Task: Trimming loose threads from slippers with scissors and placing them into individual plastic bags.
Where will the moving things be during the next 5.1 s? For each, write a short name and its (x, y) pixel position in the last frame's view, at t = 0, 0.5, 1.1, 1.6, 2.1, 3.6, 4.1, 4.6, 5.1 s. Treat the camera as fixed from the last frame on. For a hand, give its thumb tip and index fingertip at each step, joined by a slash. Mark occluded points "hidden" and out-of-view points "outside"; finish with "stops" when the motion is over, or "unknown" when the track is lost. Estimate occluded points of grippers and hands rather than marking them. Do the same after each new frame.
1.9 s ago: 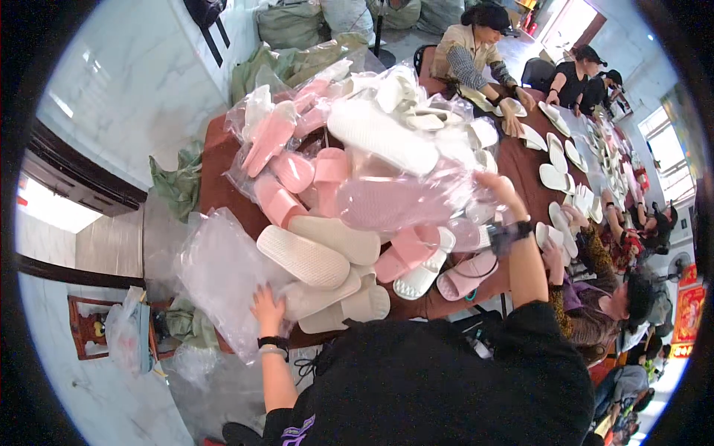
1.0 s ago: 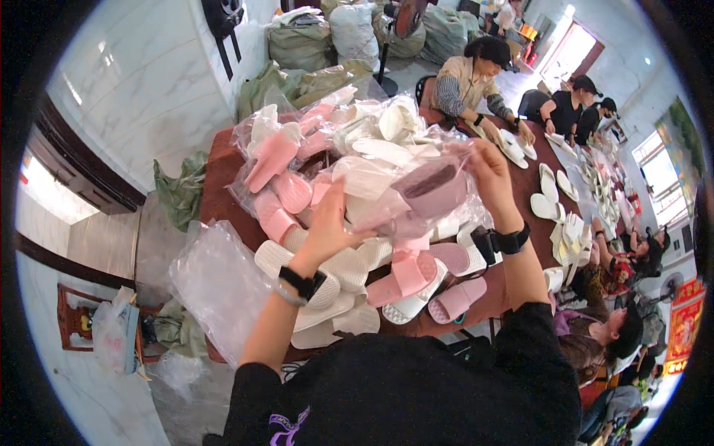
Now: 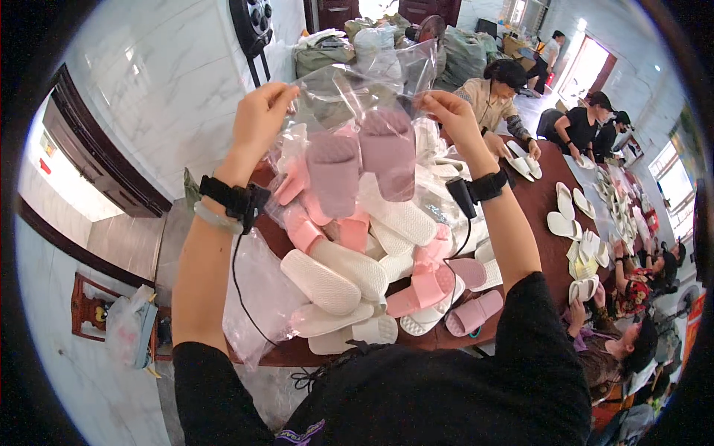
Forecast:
clear plastic bag: (359, 128) (214, 202) (241, 267) (244, 284) (236, 282) hidden hidden hidden hidden
mauve slipper: (334, 173) (337, 266) stops
mauve slipper: (388, 154) (371, 250) stops
clear plastic bag: hidden hidden hidden (389, 191) (444, 167) (248, 287) (244, 283) (257, 272) (250, 280)
cream slipper: hidden hidden hidden (394, 215) (422, 207) (424, 289) stops
cream slipper: hidden hidden hidden hidden (466, 221) (419, 248) (419, 248) (419, 248) hidden
clear plastic bag: hidden hidden hidden hidden hidden (455, 213) (436, 213) (438, 210) (454, 153)
white slipper: hidden hidden hidden hidden hidden hidden hidden (419, 217) (423, 167)
left hand: (293, 89)/(294, 94) (154, 191)/(154, 184) (260, 314)/(245, 291) (265, 314)/(250, 295) (391, 155)/(367, 125) (268, 287)/(253, 272) (254, 282)/(242, 269) (289, 282)/(277, 263) (340, 246)/(309, 205)
right hand: (429, 98)/(421, 96) (280, 153)/(274, 155) (271, 247)/(270, 246) (375, 184)/(374, 181) (535, 104)/(534, 112) (520, 271)/(534, 269) (434, 233)/(451, 219) (448, 214)/(451, 216) (532, 96)/(523, 108)

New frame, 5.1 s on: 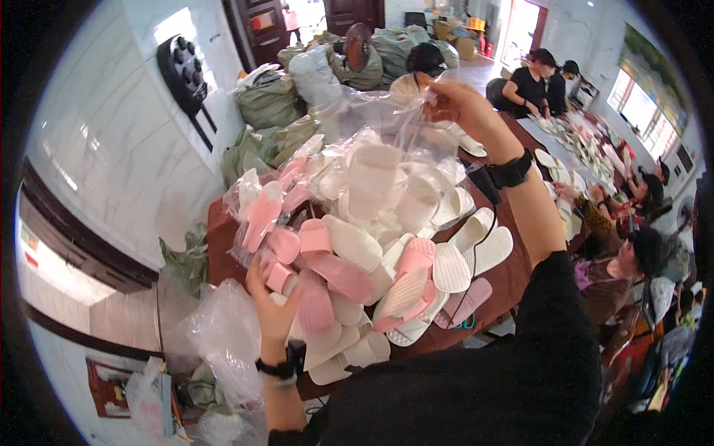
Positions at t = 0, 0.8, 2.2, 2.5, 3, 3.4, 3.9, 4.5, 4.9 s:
clear plastic bag: (385, 162) (234, 337) (228, 330) (228, 330) (228, 330) (228, 330) (228, 330) hidden hidden
white slipper: (370, 181) (398, 239) (398, 239) (398, 239) hidden hidden hidden hidden hidden
white slipper: (417, 203) (404, 229) (404, 229) (404, 229) hidden hidden hidden hidden hidden
clear plastic bag: (355, 205) (355, 205) (347, 158) (337, 199) (357, 242) (319, 186) (172, 258) (183, 343) (228, 329)
white slipper: hidden hidden (349, 195) (324, 225) (340, 263) (333, 229) (327, 206) stops
white slipper: hidden hidden (384, 165) (348, 213) (366, 244) (388, 223) (376, 224) (363, 225) (363, 225)
left hand: (298, 284)/(259, 255) (201, 334)/(201, 334) (303, 290)/(269, 261) (307, 258)/(289, 243) (331, 277)/(322, 262) (231, 211)/(229, 207) (114, 272)/(102, 264) (198, 372)/(178, 371) (257, 357)/(240, 349)
right hand: (440, 79)/(435, 96) (270, 346)/(251, 333) (407, 97)/(396, 99) (415, 150)/(405, 148) (341, 213)/(345, 201) (371, 132)/(364, 136) (230, 234)/(226, 231) (205, 335)/(201, 340) (252, 311)/(254, 307)

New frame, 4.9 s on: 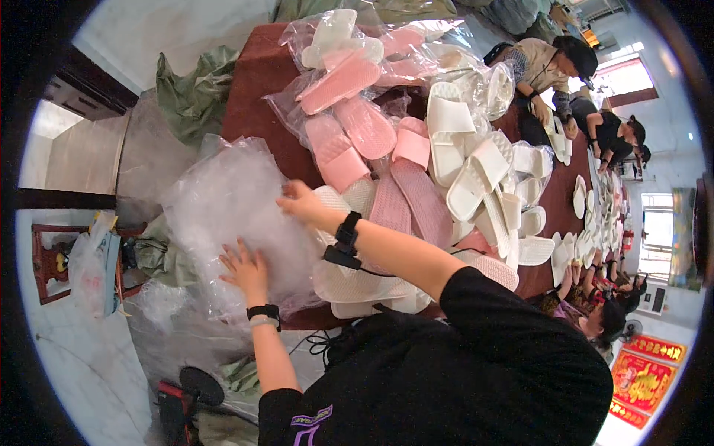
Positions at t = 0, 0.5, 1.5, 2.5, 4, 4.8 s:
clear plastic bag: (234, 217) (234, 231) (258, 256) hidden hidden hidden
clear plastic bag: (335, 85) (331, 107) (435, 177) (237, 240) (230, 240) (230, 240)
pink slipper: (338, 85) (333, 100) (447, 186) (431, 201) hidden hidden
pink slipper: hidden (341, 154) (426, 192) (477, 284) stops
clear plastic bag: (351, 139) (351, 139) (351, 139) (351, 139) (429, 209) (470, 194)
pink slipper: hidden hidden (382, 128) (382, 128) (433, 173) (466, 200)
pink slipper: hidden hidden (355, 161) (355, 161) (401, 226) (420, 182)
left hand: (256, 256)/(236, 241) (266, 253)/(242, 242) (418, 134)/(418, 129) (220, 273)/(207, 242) (365, 159)/(383, 152) (475, 212)/(469, 179)
right hand: (279, 200)/(280, 191) (344, 153)/(342, 145) (484, 148)/(482, 152) (253, 173)/(257, 165) (520, 230)/(509, 227) (526, 171)/(513, 139)

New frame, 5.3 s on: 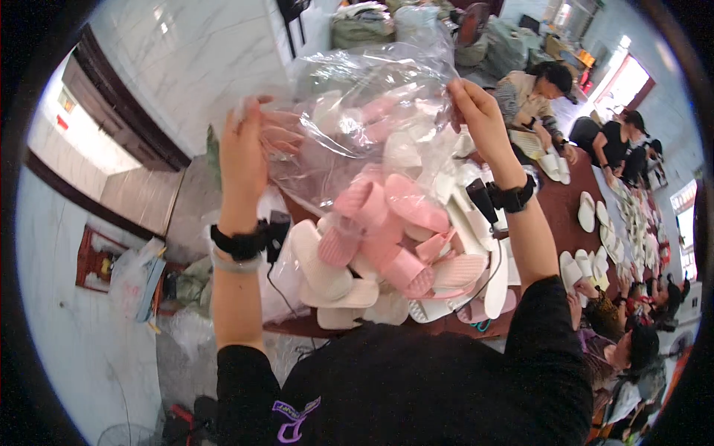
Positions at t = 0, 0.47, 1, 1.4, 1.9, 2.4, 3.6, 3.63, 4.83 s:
clear plastic bag: (357, 128) (243, 254) (257, 252) (260, 252) (257, 255) (257, 255) (257, 255) (257, 255) hidden
clear plastic bag: (355, 175) (355, 175) (355, 175) (362, 175) (371, 70) (445, 189) (365, 139) (352, 134) (253, 251)
white slipper: hidden hidden hidden hidden (344, 86) (392, 207) (367, 201) (363, 198) hidden
white slipper: hidden hidden hidden hidden (393, 96) (451, 222) (403, 231) stops
left hand: (254, 108)/(272, 107) (190, 239)/(182, 238) (262, 280)/(259, 252) (268, 284)/(264, 256) (265, 261)/(261, 238) (364, 209)/(378, 207) (249, 138)/(252, 179) (233, 137)/(238, 178) (270, 270)/(248, 258)
right hand: (450, 89)/(436, 97) (265, 202)/(277, 210) (300, 190)/(307, 184) (368, 170)/(371, 159) (425, 64)/(424, 58) (475, 68)/(468, 66) (444, 96)/(434, 94) (435, 85)/(424, 83) (284, 212)/(284, 216)

